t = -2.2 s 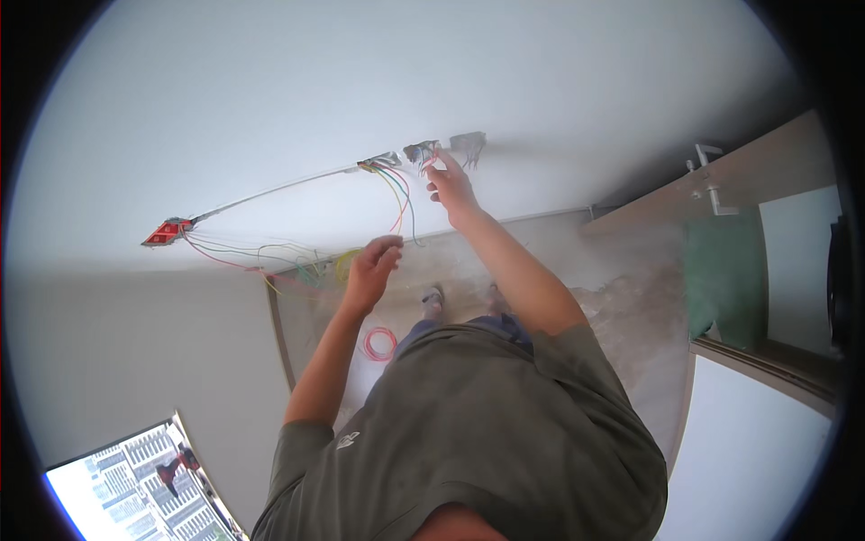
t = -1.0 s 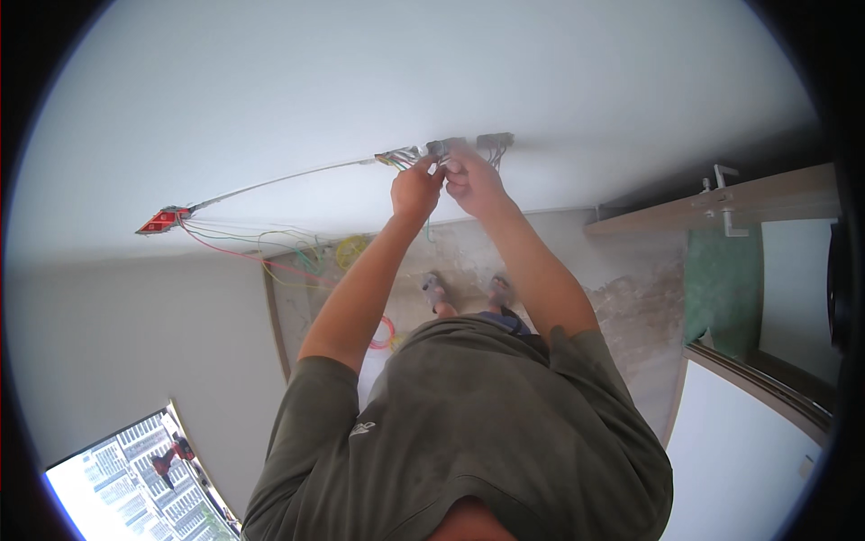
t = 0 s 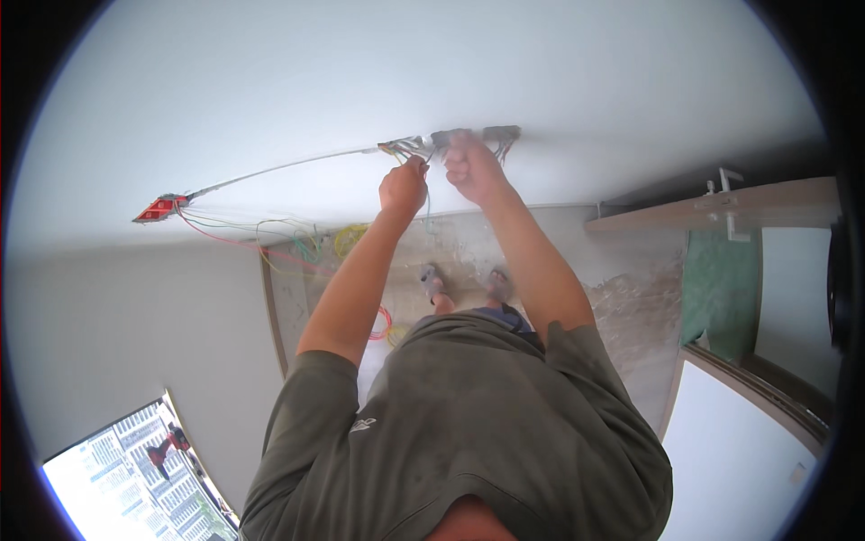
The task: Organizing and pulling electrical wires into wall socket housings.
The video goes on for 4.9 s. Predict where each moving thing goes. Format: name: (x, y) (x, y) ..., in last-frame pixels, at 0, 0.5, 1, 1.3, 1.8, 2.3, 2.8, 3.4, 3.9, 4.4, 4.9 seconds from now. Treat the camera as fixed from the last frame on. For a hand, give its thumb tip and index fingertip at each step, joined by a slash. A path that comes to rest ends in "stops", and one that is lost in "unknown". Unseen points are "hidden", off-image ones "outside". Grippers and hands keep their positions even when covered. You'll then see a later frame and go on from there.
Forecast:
bundle of short colored wires: (434, 157) (435, 156) (446, 158) (453, 151) (450, 148) (448, 152) (445, 151) (446, 144) (451, 143) stops
left hand: (425, 166)/(421, 166) (425, 169)/(424, 171) (437, 164)/(435, 141) (448, 154)/(443, 140) (445, 155)/(445, 144) (442, 159)/(443, 146) (450, 161)/(438, 150) (452, 154)/(443, 150) (453, 149)/(439, 151) (452, 151)/(442, 159) (464, 148)/(449, 166)
right hand: (456, 134)/(456, 139) (466, 133)/(468, 140) (460, 143)/(452, 138) (467, 147)/(455, 142) (454, 151)/(455, 149) (458, 147)/(455, 147) (457, 149)/(454, 145) (454, 151)/(456, 149) (460, 154)/(456, 148) (461, 163)/(455, 161) (463, 162)/(454, 167)

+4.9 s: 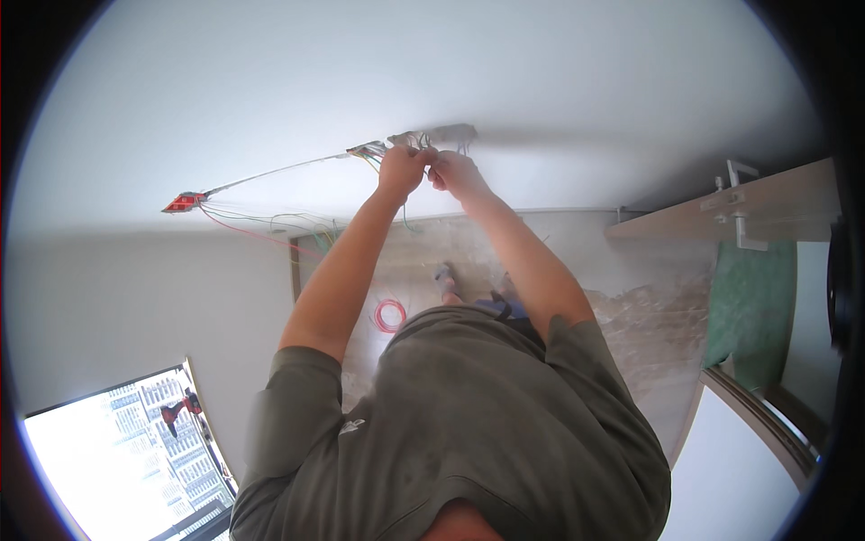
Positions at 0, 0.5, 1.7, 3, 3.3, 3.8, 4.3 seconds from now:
left hand: (433, 149)/(424, 166) (428, 150)/(426, 169) (436, 136)/(451, 142) (436, 168)/(435, 165) (429, 150)/(445, 152) (435, 154)/(445, 155) (425, 151)/(435, 150)
right hand: (435, 163)/(428, 167) (438, 168)/(431, 171) (439, 170)/(442, 168) (444, 163)/(443, 166) (447, 167)/(450, 167) (471, 164)/(471, 158) (464, 149)/(472, 148)

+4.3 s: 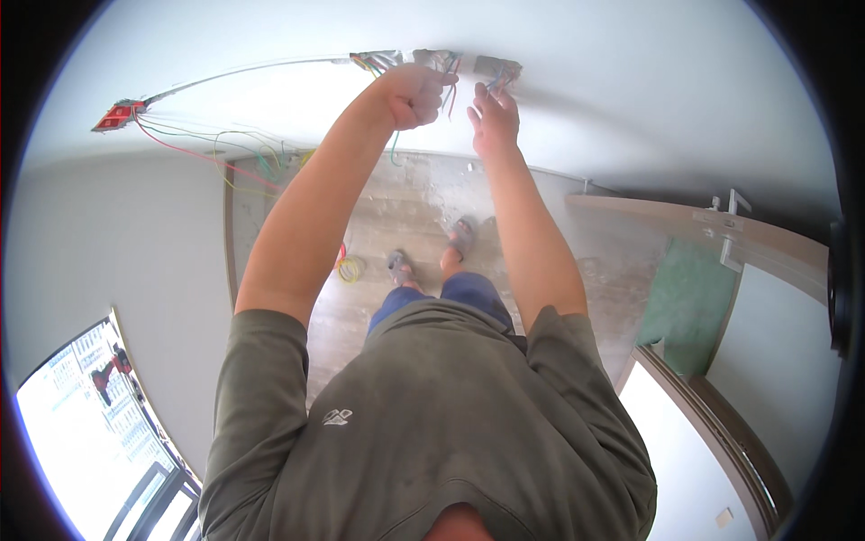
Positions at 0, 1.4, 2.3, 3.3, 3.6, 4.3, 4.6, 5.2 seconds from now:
bundle of short colored wires: (450, 81) (437, 80) (302, 308) (288, 279) (303, 256) (295, 270) (298, 313) (303, 284)
left hand: (443, 77)/(453, 79) (425, 82)/(433, 87) (313, 326)/(314, 321) (304, 304)/(308, 298) (314, 275)/(333, 269) (305, 288)/(319, 296) (305, 317)/(314, 322) (307, 291)/(319, 295)
right hand: (479, 87)/(485, 88) (481, 73)/(463, 75) (456, 74)/(451, 91) (399, 165)/(397, 170) (387, 264)/(391, 268) (445, 81)/(433, 84) (440, 86)/(424, 89) (475, 122)/(461, 134)

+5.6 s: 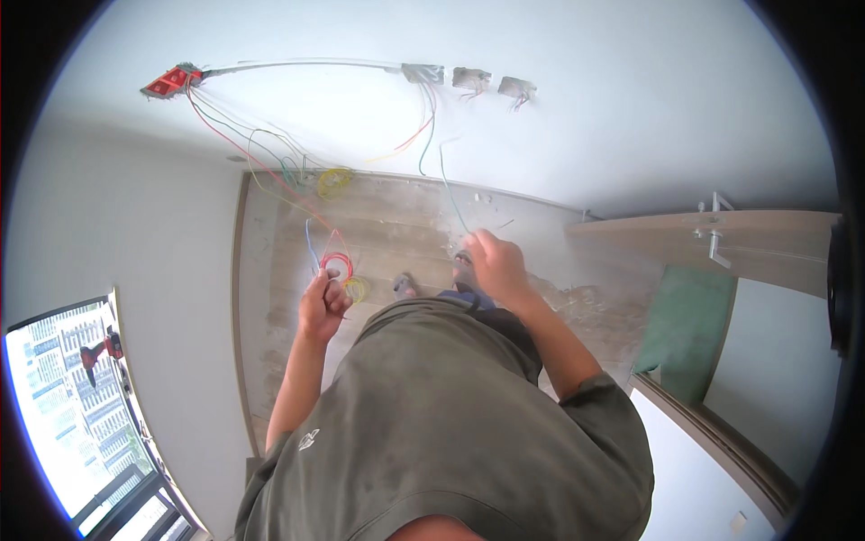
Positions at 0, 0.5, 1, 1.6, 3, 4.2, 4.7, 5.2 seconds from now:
bundle of short colored wires: (319, 262) (357, 200) (349, 192) (364, 198) (340, 346) (232, 457) (194, 455) (172, 459)
left hand: (325, 268)/(337, 274) (364, 210)/(383, 207) (359, 202)/(378, 191) (379, 216)/(394, 208) (340, 368)/(350, 368) (245, 470)/(248, 473) (204, 468)/(207, 471) (180, 467)/(178, 468)
right hand: (472, 231)/(468, 235) (408, 237)/(406, 249) (391, 239)/(394, 249) (387, 233)/(395, 241) (344, 330)/(322, 333) (227, 444)/(229, 436) (190, 442)/(190, 436) (165, 453)/(168, 452)

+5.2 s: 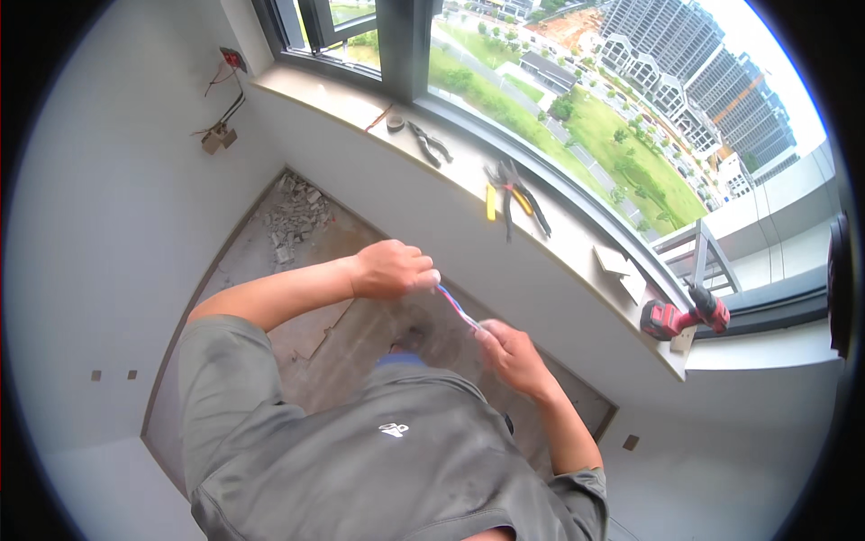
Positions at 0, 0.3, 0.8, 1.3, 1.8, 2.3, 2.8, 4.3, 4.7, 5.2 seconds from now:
bundle of short colored wires: (457, 307) (401, 152) (410, 117) (404, 112) hidden hidden hidden hidden hidden hidden
left hand: (423, 285)/(422, 277) (380, 148)/(378, 145) (387, 110)/(392, 102) (385, 143)/(388, 137) (485, 392)/(488, 394) (484, 492)/(483, 489) outside/(523, 537) outside stops
right hand: (486, 334)/(483, 338) (491, 300)/(498, 282) (486, 387)/(496, 375) (497, 421)/(502, 416) (387, 507)/(385, 506) outside/(378, 538) outside outside stops

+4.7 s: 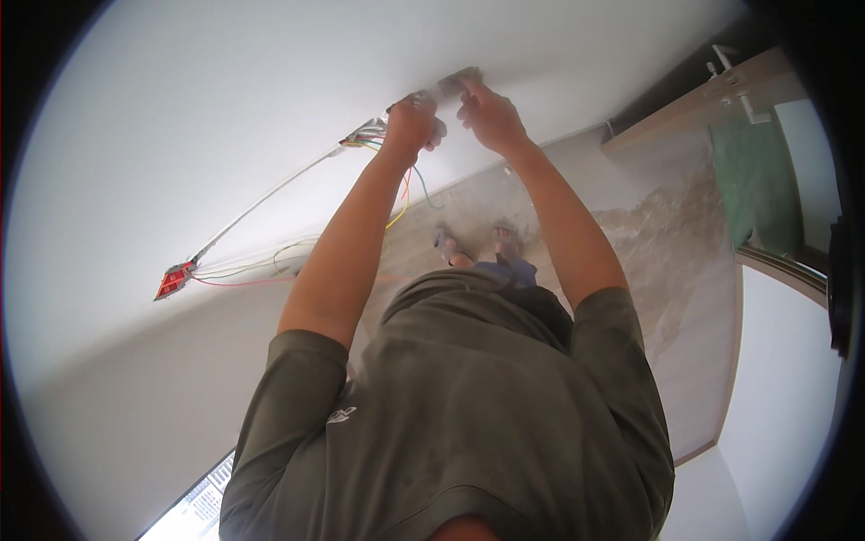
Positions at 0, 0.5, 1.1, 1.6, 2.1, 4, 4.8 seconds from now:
left hand: (432, 105)/(435, 110) (437, 107)/(436, 116) (439, 106)/(439, 118) (437, 110)/(434, 117) (432, 108)/(431, 118) (431, 104)/(430, 108) (402, 184)/(404, 165)
right hand: (465, 97)/(459, 84) (469, 89)/(471, 79) (474, 97)/(477, 89) (470, 91)/(468, 85) (465, 97)/(459, 88) (463, 91)/(453, 87) (420, 118)/(417, 99)

